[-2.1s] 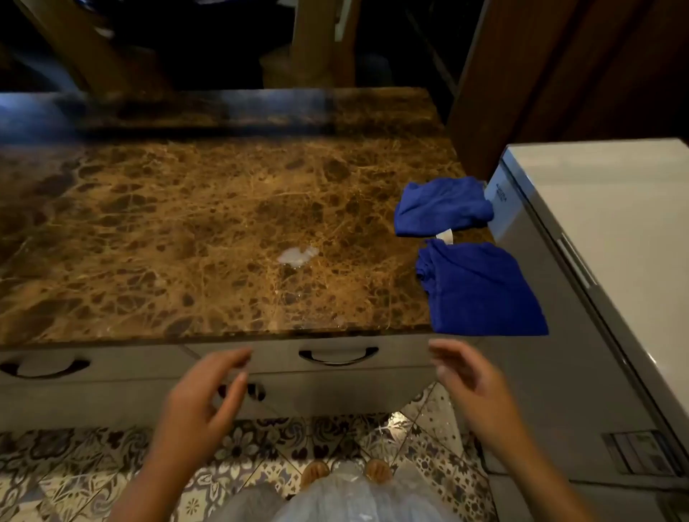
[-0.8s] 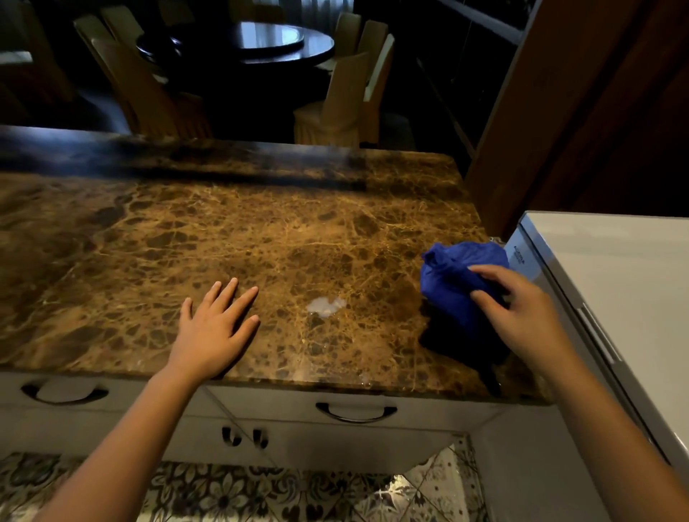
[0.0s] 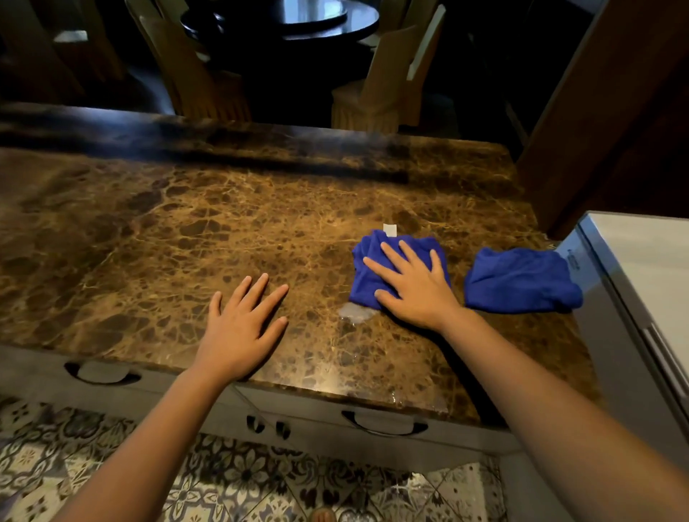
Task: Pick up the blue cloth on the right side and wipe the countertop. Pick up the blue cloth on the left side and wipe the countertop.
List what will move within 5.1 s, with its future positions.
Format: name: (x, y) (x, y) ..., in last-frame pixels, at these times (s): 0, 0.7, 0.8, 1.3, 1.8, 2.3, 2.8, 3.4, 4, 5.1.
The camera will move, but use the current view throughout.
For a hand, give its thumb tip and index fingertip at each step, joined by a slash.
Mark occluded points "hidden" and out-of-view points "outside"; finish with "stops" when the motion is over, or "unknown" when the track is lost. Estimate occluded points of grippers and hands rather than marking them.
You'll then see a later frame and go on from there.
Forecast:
dark blue cloth with white tag: (398, 271) (389, 324) (379, 294) (329, 351) (356, 392) (625, 380) (538, 365) (555, 380) stops
lighter blue cloth with loop: (521, 281) (521, 281) (521, 281) (521, 281) (521, 281) (521, 281) (521, 281) (521, 281) (538, 283) (496, 283)
left hand: (286, 313)/(286, 282) (283, 314)/(285, 283) (279, 311)/(284, 282) (274, 310)/(285, 284) (275, 311)/(283, 281) (376, 348)/(373, 307) (379, 356)/(374, 311) (377, 355)/(375, 310) (515, 289)/(525, 259) (488, 272)/(496, 260)
right hand: (375, 290)/(366, 257) (374, 323)/(377, 285) (360, 293)/(368, 259) (325, 374)/(309, 334) (368, 418)/(356, 405) (620, 365)/(622, 335) (542, 379)/(546, 349) (520, 396)/(524, 336) (513, 392)/(521, 335) (514, 387)/(517, 334)

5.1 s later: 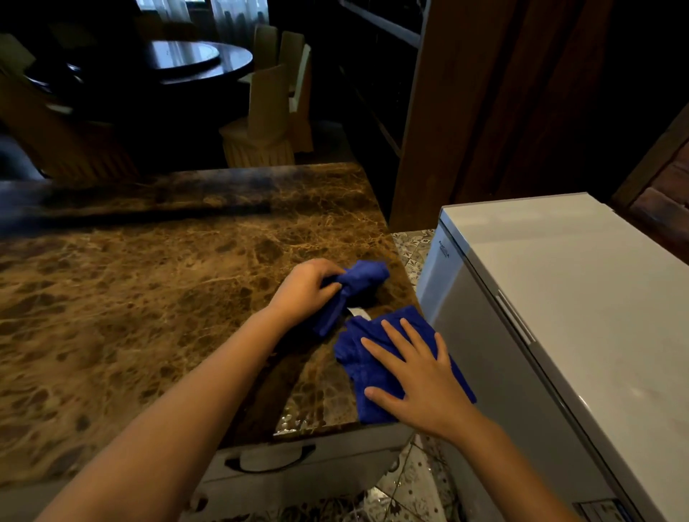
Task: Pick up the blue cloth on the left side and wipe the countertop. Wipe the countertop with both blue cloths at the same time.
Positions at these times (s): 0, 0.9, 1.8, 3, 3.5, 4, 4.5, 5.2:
lighter blue cloth with loop: (347, 291) (97, 323) (160, 302) (185, 409) (176, 461) (162, 315) (217, 297) (255, 417)
left hand: (338, 282)/(345, 270) (65, 327)/(77, 307) (171, 304)/(177, 276) (217, 432)/(228, 378) (201, 493)/(205, 448) (159, 321)/(164, 294) (245, 304)/(247, 273) (275, 442)/(296, 394)
right hand: (365, 384)/(364, 333) (291, 366)/(287, 329) (289, 366)/(285, 329) (350, 359)/(349, 320) stops

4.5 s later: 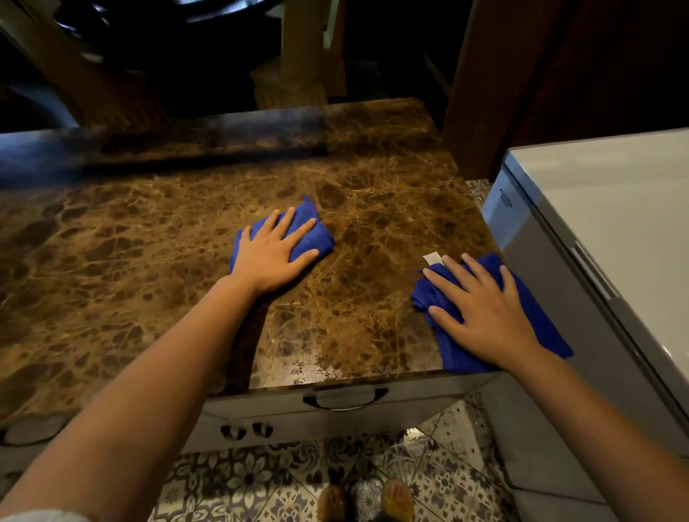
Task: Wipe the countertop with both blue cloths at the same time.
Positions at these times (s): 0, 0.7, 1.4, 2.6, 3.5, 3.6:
lighter blue cloth with loop: (284, 243) (337, 361) (231, 274) (374, 322) (300, 390) (288, 391)
left hand: (315, 250)/(313, 218) (362, 383)/(379, 340) (227, 284)/(232, 266) (399, 340)/(406, 302) (283, 416)/(299, 398) (275, 413)/(293, 386)
right hand: (431, 304)/(427, 266) (432, 303)/(427, 266) (432, 304)/(427, 266) (447, 297)/(431, 262) stops

